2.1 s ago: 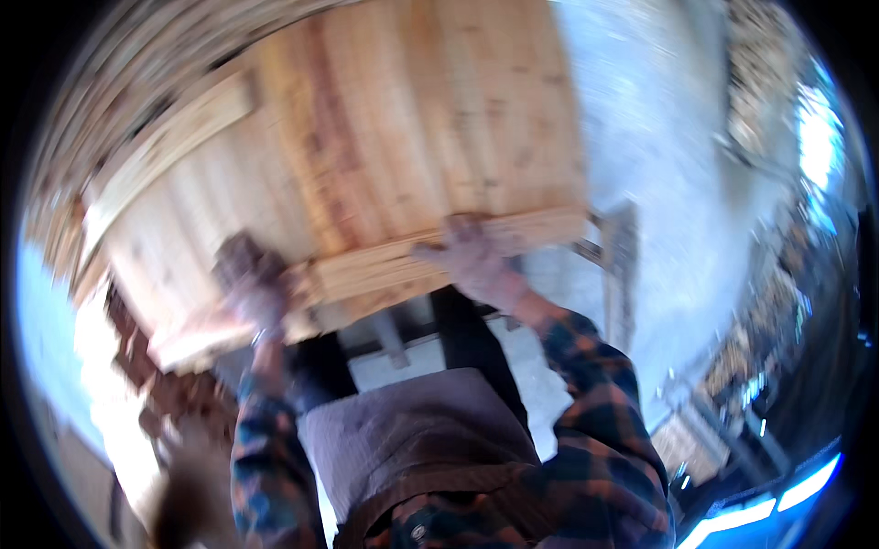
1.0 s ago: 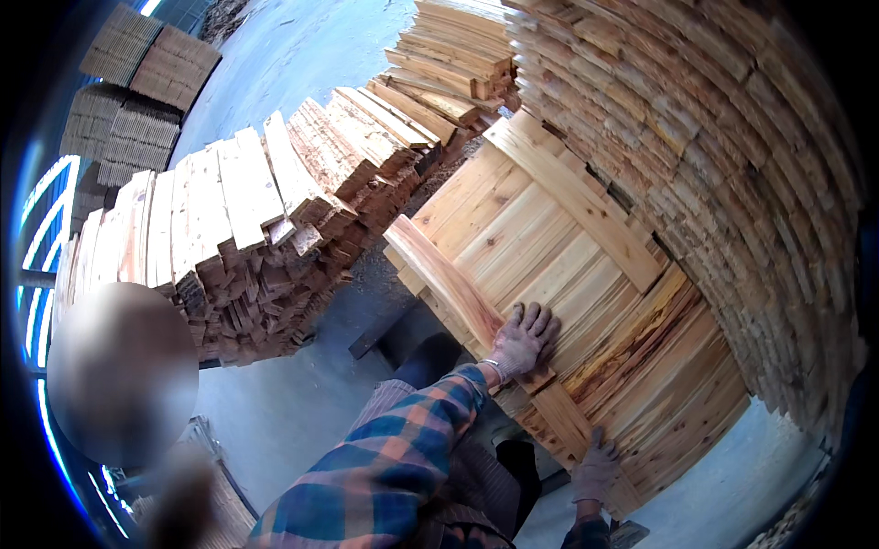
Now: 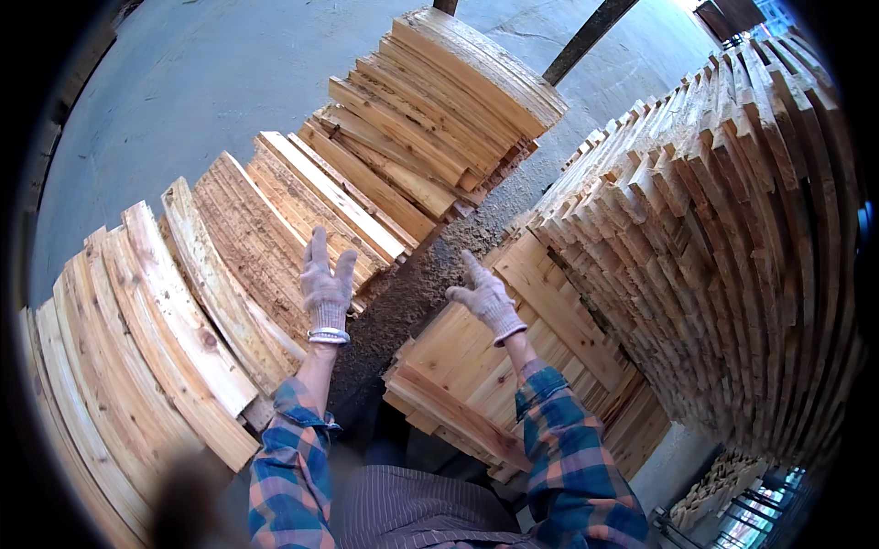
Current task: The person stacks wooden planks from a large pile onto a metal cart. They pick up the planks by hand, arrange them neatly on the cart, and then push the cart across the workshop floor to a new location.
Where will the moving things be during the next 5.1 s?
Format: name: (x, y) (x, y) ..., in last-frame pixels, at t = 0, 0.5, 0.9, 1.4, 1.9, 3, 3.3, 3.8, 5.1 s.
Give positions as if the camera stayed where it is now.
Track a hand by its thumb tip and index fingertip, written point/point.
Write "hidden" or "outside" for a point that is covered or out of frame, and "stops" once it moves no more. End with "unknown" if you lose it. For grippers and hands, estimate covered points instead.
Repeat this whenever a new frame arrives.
bundle of pale and orange planks: hidden hidden hidden (436, 104) (389, 133) (536, 387) (546, 403) (538, 392) (524, 378)
pale wooden plank: hidden hidden hidden hidden hidden hidden (584, 396) (637, 422) (642, 400)
left hand: (353, 252)/(312, 234) (357, 229)/(338, 200) (369, 249)/(356, 217) (381, 179)/(362, 156) (370, 174)/(386, 183) (511, 435)/(488, 383) (513, 414)/(494, 376) (525, 411)/(501, 383) (508, 403)/(495, 400)
right hand: (448, 292)/(467, 250) (548, 140)/(545, 146) (549, 112)/(549, 117) (459, 147)/(491, 157) (380, 178)/(425, 147) (526, 418)/(532, 389) (563, 433)/(579, 403) (630, 436)/(641, 413) (514, 402)/(509, 393)

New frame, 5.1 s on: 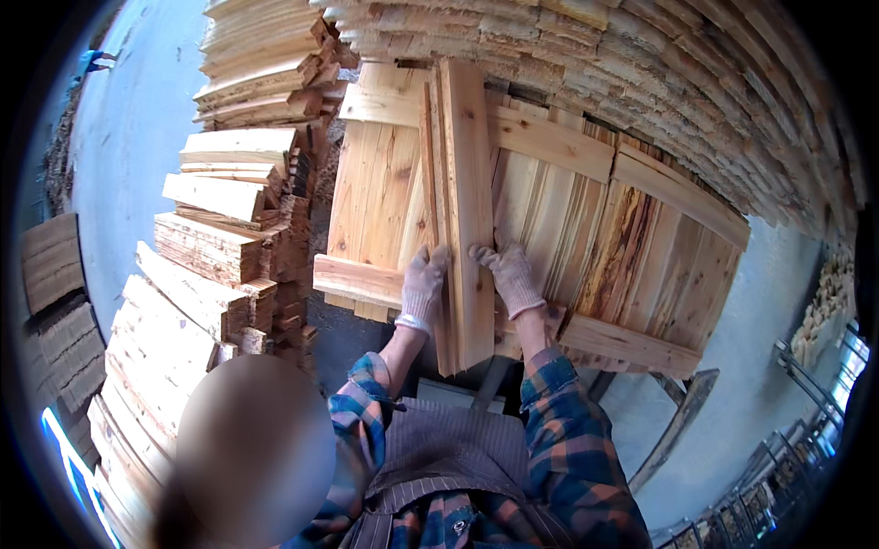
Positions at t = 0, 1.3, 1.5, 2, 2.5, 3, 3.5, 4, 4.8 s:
bundle of pale and orange planks: (460, 213) (395, 192) (395, 192) (399, 187) (347, 176) (347, 176) (347, 176) (347, 176) (391, 195)
bundle of pale wooden planks: hidden hidden hidden (219, 176) (219, 176) (218, 190) (202, 232) (241, 244) (538, 235)
left hand: (449, 252)/(443, 254) (339, 191)/(336, 185) (343, 200)/(345, 197) (322, 215)/(304, 210) (242, 187)/(232, 216) (261, 187)/(257, 199) (246, 278)/(275, 252) (253, 306)/(265, 296) (442, 269)/(418, 230)
right hand: (482, 249)/(478, 241) (441, 242)/(444, 225) (454, 238)/(460, 215) (454, 235)/(462, 212) (281, 154)/(293, 117) (282, 161)/(290, 153) (229, 217)/(241, 201) (240, 230)/(249, 225) (594, 274)/(588, 272)

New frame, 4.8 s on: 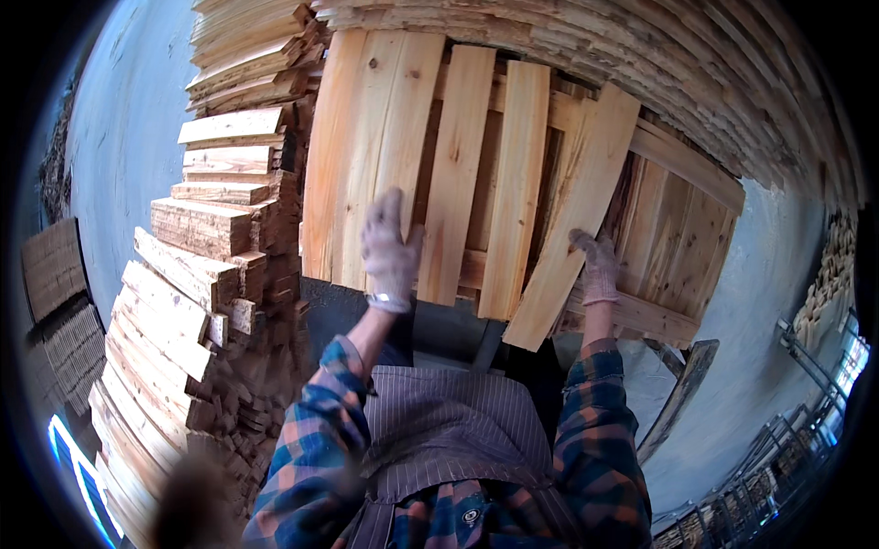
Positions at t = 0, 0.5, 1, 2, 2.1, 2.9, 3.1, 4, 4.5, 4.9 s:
bundle of pale and orange planks: (368, 158) (361, 150) (348, 160) (346, 150) (341, 154) stops
bundle of pale wooden planks: (519, 192) (522, 189) (471, 187) (495, 189) (501, 195) (501, 195) (508, 161) stops
left hand: (421, 229)/(394, 190) (377, 211)/(370, 172) (333, 217)/(337, 190) (328, 213)/(332, 189) (324, 216)/(328, 192) (327, 206)/(330, 190) (440, 234)/(427, 206) (394, 217)/(360, 189) (232, 305)/(235, 307) (219, 291)/(229, 284)
right hand: (581, 233)/(576, 232) (578, 231)/(578, 226) (491, 211)/(492, 212) (513, 217)/(572, 180) (535, 221)/(591, 189) (548, 213)/(568, 182) (485, 211)/(495, 193) (487, 203)/(504, 165) (224, 293)/(219, 246) (219, 279)/(215, 248)

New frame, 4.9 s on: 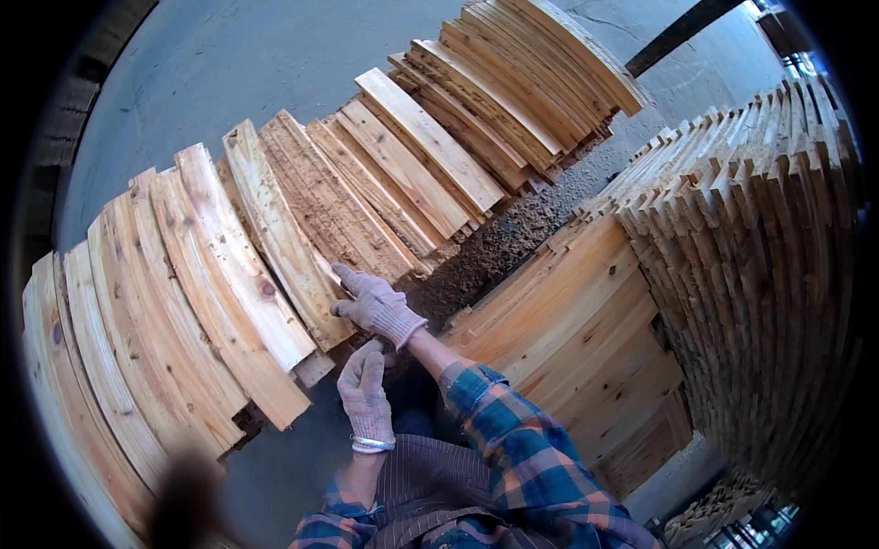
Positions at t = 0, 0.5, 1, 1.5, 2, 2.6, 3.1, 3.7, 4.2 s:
bundle of knotty wooden planks: hidden (495, 119) (481, 122) (456, 282) (548, 402) (644, 469) (636, 456) (631, 431) (608, 461)
left hand: (376, 352)/(374, 339) (480, 160)/(472, 158) (479, 156)/(473, 149) (457, 382)/(423, 346) (522, 411)/(511, 391) (619, 477)/(626, 454) (615, 446)/(613, 436) (593, 424)/(605, 405) (583, 453)/(586, 444)
right hand: (341, 307)/(348, 262) (570, 159)/(567, 160) (497, 180)/(504, 178) (444, 275)/(439, 256) (564, 460)/(634, 412) (635, 469)/(626, 457) (629, 460)/(625, 453) (617, 437)/(613, 439) (580, 479)/(592, 461)

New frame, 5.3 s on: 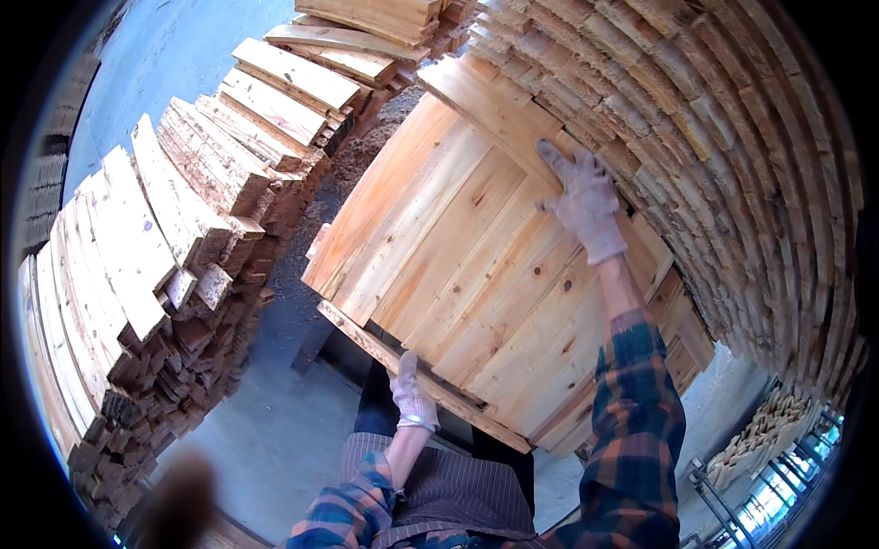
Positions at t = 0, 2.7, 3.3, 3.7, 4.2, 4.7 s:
weathered wooden bench: (561, 509) (561, 509) (561, 509) (561, 509) (561, 509) (536, 505)
left hand: (408, 355)/(410, 355) (269, 488)/(270, 477) (437, 496)/(440, 498) (455, 492)/(455, 489) (480, 540)/(478, 538) (528, 524)/(525, 522)
right hand: (544, 209)/(542, 151) (282, 413)/(273, 391) (248, 385)/(249, 383) (258, 466)/(256, 456) outside outside

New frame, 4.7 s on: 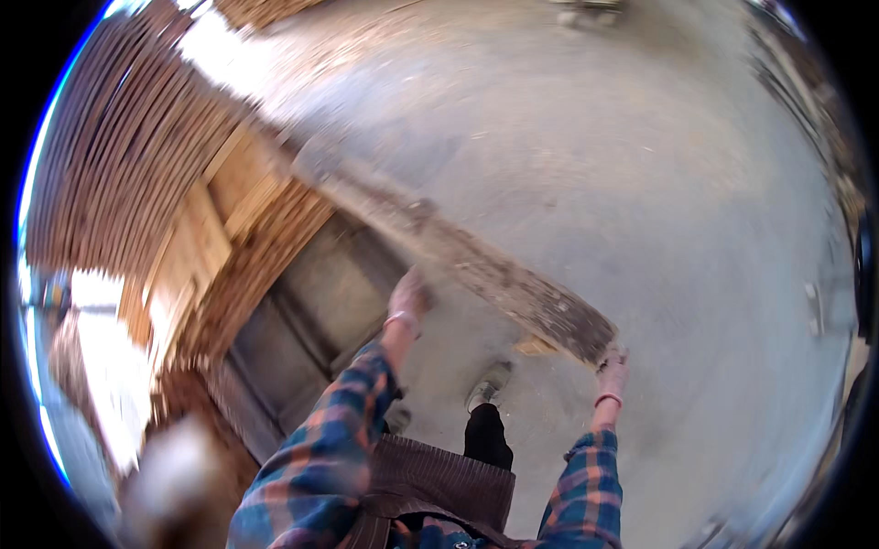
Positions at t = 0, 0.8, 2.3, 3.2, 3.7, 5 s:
weathered wooden bench: (453, 254) (434, 272) (296, 426) (261, 481) stops
metal cart loaded with planks: (172, 425) (172, 425) (172, 425) (172, 425) (172, 425) outside
left hand: (415, 270)/(428, 274) (476, 308)/(479, 305) (325, 423)/(329, 421) outside outside outside
right hand: (611, 344)/(616, 342) (654, 372)/(652, 375) (451, 342)/(457, 347) (325, 545)/(319, 531) outside outside

